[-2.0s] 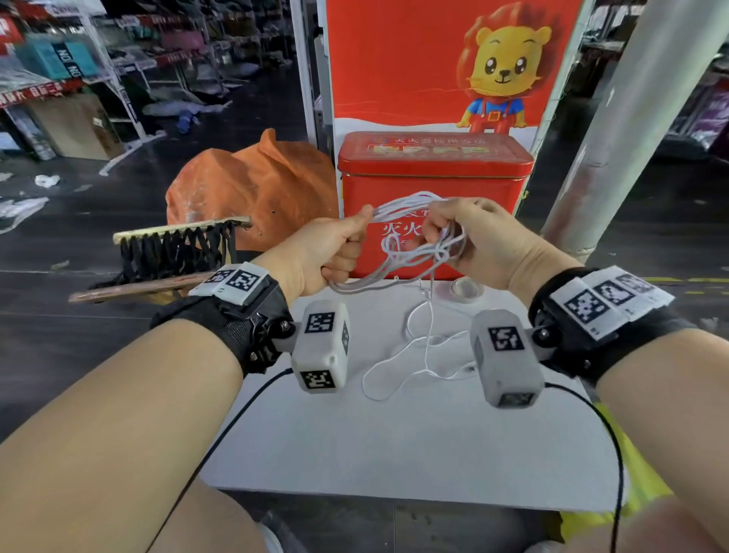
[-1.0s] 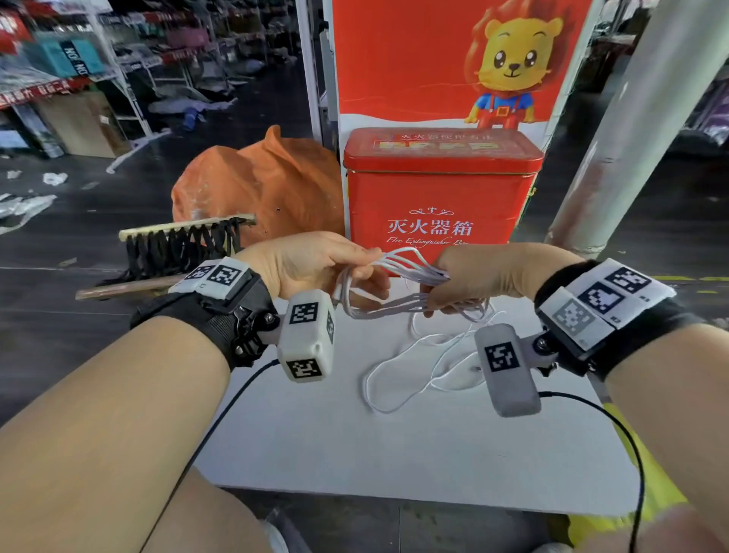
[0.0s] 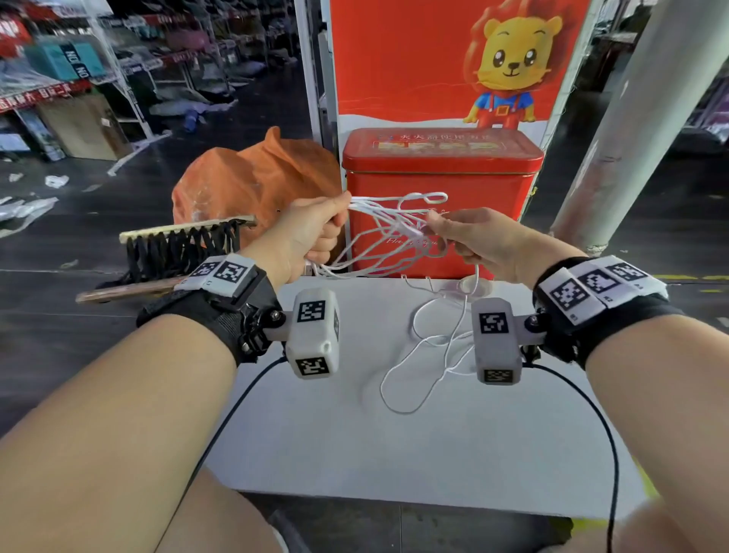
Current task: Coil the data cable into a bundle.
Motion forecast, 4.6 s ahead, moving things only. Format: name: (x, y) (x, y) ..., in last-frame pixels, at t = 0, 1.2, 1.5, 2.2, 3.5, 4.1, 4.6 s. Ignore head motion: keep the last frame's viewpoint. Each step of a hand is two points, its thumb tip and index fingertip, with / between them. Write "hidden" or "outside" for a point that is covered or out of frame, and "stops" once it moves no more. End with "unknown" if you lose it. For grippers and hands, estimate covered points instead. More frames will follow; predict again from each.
white data cable: (393, 234) (343, 208) (363, 223) (370, 265) (406, 282) (428, 267) (413, 255)
left hand: (351, 193)/(338, 220) (291, 169)/(295, 194) (314, 171)/(328, 200) (381, 235)/(392, 239) (412, 235)/(404, 251) (408, 211)/(395, 233) (374, 209)/(362, 230)
right hand: (421, 219)/(425, 241) (488, 246)/(485, 254) (440, 263)/(445, 271) (389, 262)/(377, 241) (451, 159)/(442, 184) (413, 260)/(421, 261) (422, 206)/(440, 219)

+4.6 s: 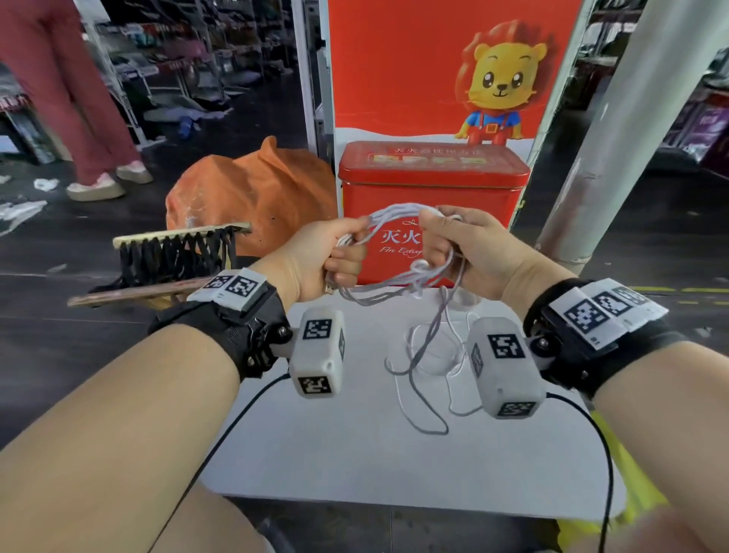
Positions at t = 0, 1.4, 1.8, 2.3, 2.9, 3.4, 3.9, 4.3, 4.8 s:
white data cable: (408, 262) (429, 260) (419, 246) (399, 237) (366, 240) (381, 236) (403, 235) (349, 206) (398, 232)
left hand: (370, 218)/(359, 238) (410, 252)/(397, 264) (368, 197)/(370, 225) (346, 188)/(354, 217) (333, 198)/(321, 221) (335, 187)/(312, 213) (356, 181)/(337, 211) (289, 161)/(285, 189) (358, 177)/(341, 206)
right hand: (416, 217)/(434, 229) (457, 238)/(475, 245) (429, 216)/(429, 220) (385, 270)/(402, 206) (464, 235)/(473, 261) (479, 260)/(489, 257) (466, 266)/(456, 279) (489, 311)/(488, 313) (424, 270)/(418, 278)

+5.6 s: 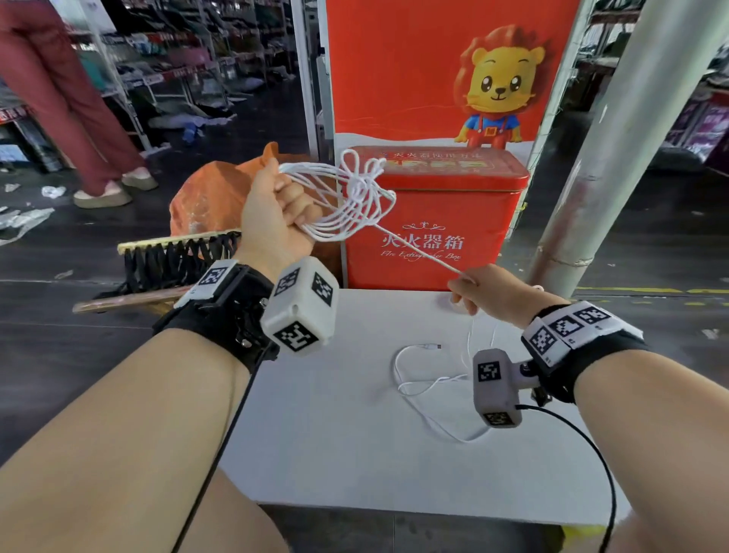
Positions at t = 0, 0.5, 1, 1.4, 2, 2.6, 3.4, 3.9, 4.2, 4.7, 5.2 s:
white data cable: (351, 201) (360, 260) (370, 278) (368, 306) (350, 293) (351, 281) (401, 302) (403, 277) (399, 265) (412, 275) (410, 253)
left hand: (277, 160)/(281, 189) (331, 207)/(326, 215) (364, 227)/(368, 235) (385, 253)/(386, 273) (347, 240)/(347, 248) (335, 233)/(349, 238) (399, 245)/(395, 258) (371, 204)/(367, 236) (360, 216)/(354, 243) (397, 236)/(372, 269) (367, 211)/(358, 242)
right hand: (451, 283)/(460, 305) (428, 274)/(421, 282) (392, 279)/(398, 271) (374, 289)/(418, 263) (422, 248)/(416, 247) (398, 284)/(424, 286) (400, 217)/(431, 233) (391, 274)/(409, 272) (419, 249)/(425, 249) (454, 244)/(444, 243) (406, 234)/(410, 233)

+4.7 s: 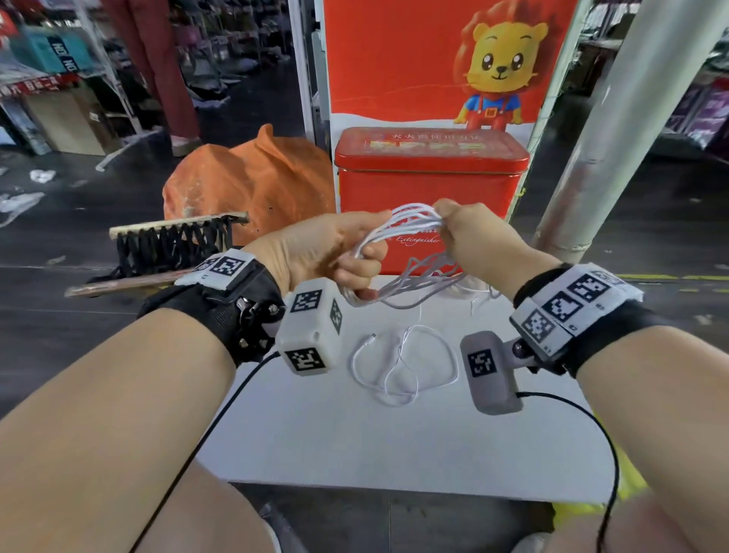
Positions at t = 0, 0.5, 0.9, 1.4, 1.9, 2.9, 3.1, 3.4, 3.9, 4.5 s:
white data cable: (410, 257) (407, 235) (395, 238) (355, 236) (341, 238) (397, 236) (401, 222) (414, 220) (335, 214) (360, 265)
left hand: (395, 215)/(369, 249) (364, 191)/(354, 222) (352, 195)/(341, 220) (315, 187)/(296, 213) (307, 194)/(292, 215) (345, 168)/(322, 208) (344, 155)/(324, 195) (358, 150)/(341, 192) (279, 167)/(283, 188) (358, 218)/(359, 226)
right hand: (453, 226)/(442, 225) (404, 214)/(408, 215) (399, 221)/(431, 234) (449, 232)/(457, 244) (500, 211)/(484, 218) (461, 213)/(466, 229) (453, 223)/(461, 235) (456, 214)/(459, 250) (440, 241)/(433, 244) (371, 265)/(373, 262)

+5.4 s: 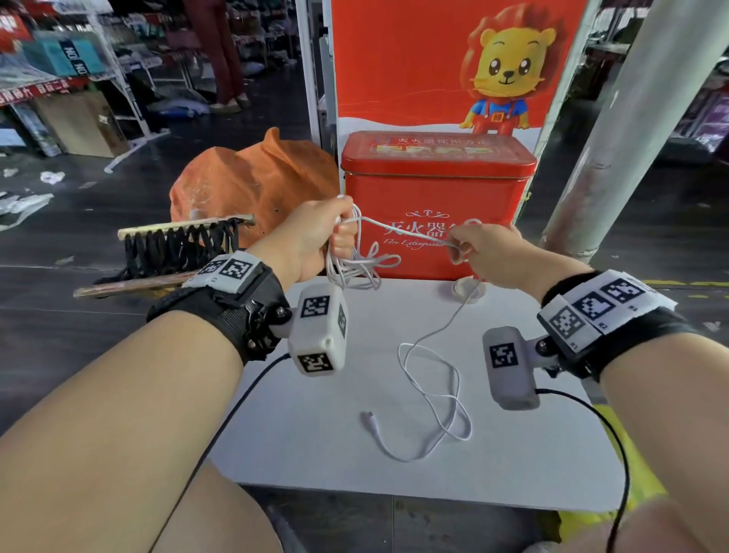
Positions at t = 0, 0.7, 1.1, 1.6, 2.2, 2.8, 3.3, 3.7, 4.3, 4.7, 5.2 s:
white data cable: (358, 257) (374, 256) (355, 252) (359, 261) (399, 291) (411, 254) (419, 270) (392, 251) (357, 218) (360, 243) (372, 215)
left hand: (353, 211)/(344, 216) (373, 211)/(380, 225) (330, 193)/(341, 206) (341, 201)/(352, 214) (405, 222)/(395, 237) (391, 211)/(368, 235) (405, 248)/(368, 253) (356, 193)/(335, 229) (306, 173)/(302, 213) (323, 201)/(319, 232) (323, 162)/(317, 204)
right hand: (479, 247)/(454, 263) (392, 223)/(386, 224) (412, 242)/(422, 261) (379, 267)/(388, 272) (387, 231)/(409, 222) (412, 224)/(429, 238) (414, 247)/(452, 247) (429, 230)/(436, 258) (499, 232)/(491, 252) (467, 177)/(460, 194) (411, 243)/(419, 277)

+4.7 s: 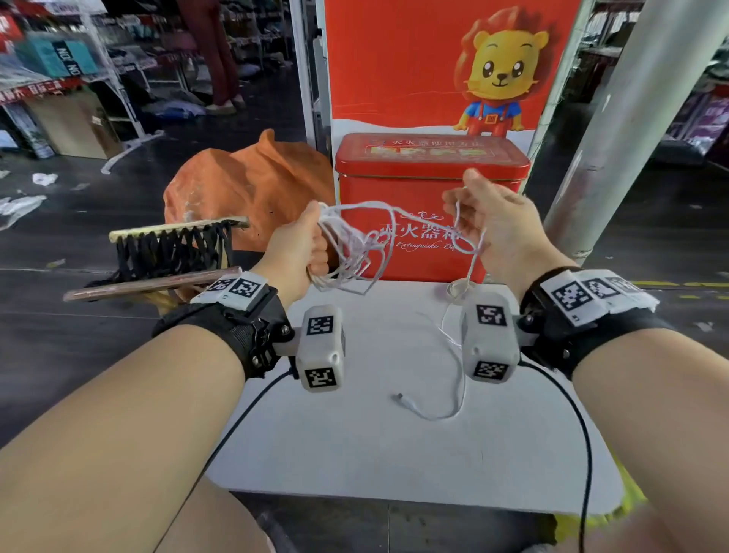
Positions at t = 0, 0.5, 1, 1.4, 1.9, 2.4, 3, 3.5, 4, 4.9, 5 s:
white data cable: (353, 245) (365, 218) (361, 224) (367, 230) (377, 264) (356, 245) (381, 225) (355, 242) (360, 291) (370, 278) (380, 291)
left hand: (315, 203)/(312, 234) (315, 164)/(308, 206) (314, 175)/(306, 215) (326, 179)/(314, 219) (377, 219)/(353, 242) (312, 194)/(295, 228) (322, 162)/(311, 205) (326, 182)/(319, 204) (382, 246)/(385, 262) (379, 233)/(383, 250) (395, 242)/(394, 265)
right hand: (460, 179)/(454, 196) (405, 246)/(413, 279) (437, 207)/(437, 242) (451, 226)/(447, 215) (451, 209)/(446, 221) (464, 237)/(460, 248) (457, 256)/(467, 277) (407, 283)/(370, 280) (373, 276)/(399, 246) (379, 240)/(387, 240) (389, 222)/(397, 224)

